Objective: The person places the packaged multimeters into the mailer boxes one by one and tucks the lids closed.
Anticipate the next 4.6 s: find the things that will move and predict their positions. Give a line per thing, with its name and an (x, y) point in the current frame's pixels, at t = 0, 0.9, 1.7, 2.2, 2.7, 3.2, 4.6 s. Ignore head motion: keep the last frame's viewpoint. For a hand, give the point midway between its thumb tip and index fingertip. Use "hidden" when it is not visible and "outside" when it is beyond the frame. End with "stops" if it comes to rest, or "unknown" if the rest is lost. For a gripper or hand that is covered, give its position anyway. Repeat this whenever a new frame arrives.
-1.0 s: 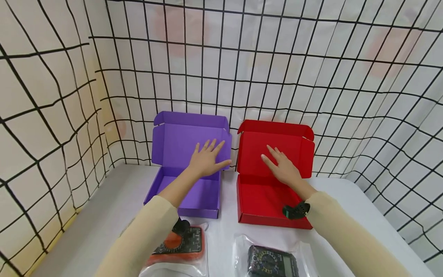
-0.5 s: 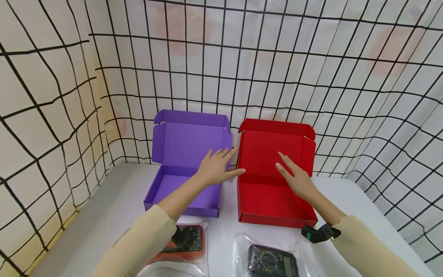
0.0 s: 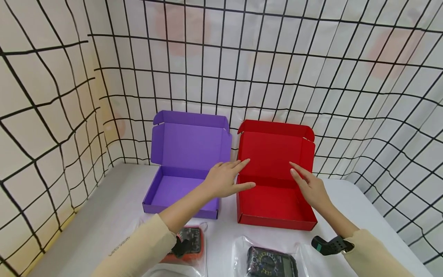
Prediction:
left hand: (254, 172) (271, 216) (273, 250) (272, 265) (271, 271) stops
right hand: (294, 167) (313, 192) (311, 198) stops

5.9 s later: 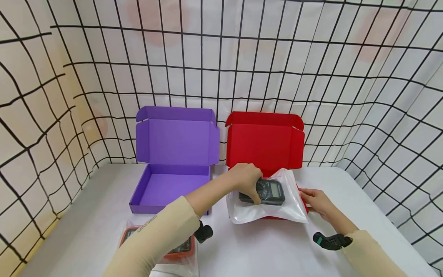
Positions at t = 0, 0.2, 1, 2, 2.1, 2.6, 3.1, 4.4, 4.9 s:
left hand: (262, 194) (261, 189) (262, 189) (264, 190) (264, 190) (262, 184) (240, 167) (237, 155) (233, 150)
right hand: (301, 191) (300, 191) (301, 191) (302, 191) (301, 191) (302, 192) (306, 184) (306, 153) (305, 155)

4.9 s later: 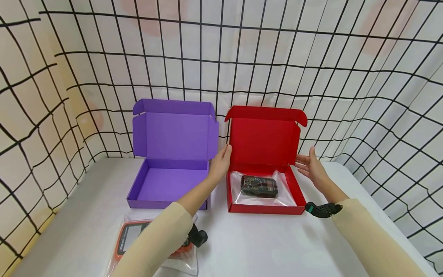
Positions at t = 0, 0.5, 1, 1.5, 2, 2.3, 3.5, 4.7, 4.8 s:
red cardboard mailer box: (265, 164) (266, 165) (268, 171) (268, 172) (267, 176) (268, 178) (267, 184) stops
left hand: (233, 145) (226, 148) (226, 152) (228, 154) (227, 155) (228, 155) (237, 163) (237, 173) (237, 174)
right hand: (305, 150) (307, 156) (310, 161) (311, 163) (311, 164) (309, 165) (309, 169) (306, 179) (308, 180)

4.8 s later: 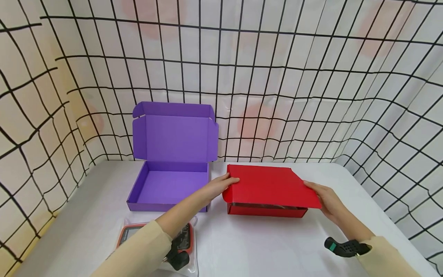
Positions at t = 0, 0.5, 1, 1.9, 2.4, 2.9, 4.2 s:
left hand: (237, 176) (236, 182) (236, 186) (237, 197) (237, 203) (238, 211) (236, 215)
right hand: (308, 182) (307, 186) (307, 191) (307, 199) (309, 205) (308, 209) (309, 210)

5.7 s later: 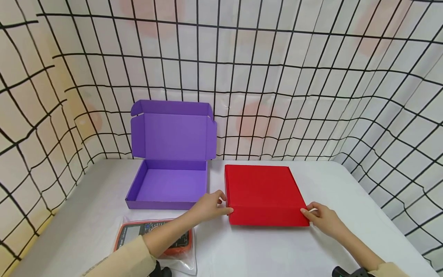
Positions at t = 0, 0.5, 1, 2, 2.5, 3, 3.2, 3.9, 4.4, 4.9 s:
left hand: (232, 207) (235, 189) (235, 188) (235, 189) (236, 189) (236, 189) (236, 189) (235, 189) (236, 189) (237, 197)
right hand: (305, 212) (297, 205) (299, 205) (300, 206) (301, 208) (301, 208) (298, 205) (295, 188) stops

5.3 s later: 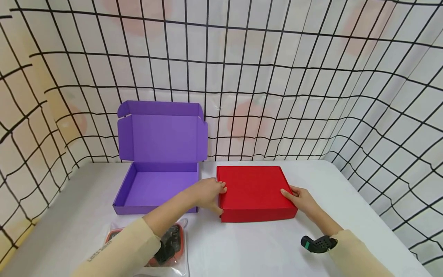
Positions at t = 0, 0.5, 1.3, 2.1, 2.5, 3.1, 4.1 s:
right hand: (287, 188) (287, 188) (287, 188) (287, 187) (287, 187) (288, 187) (280, 171)

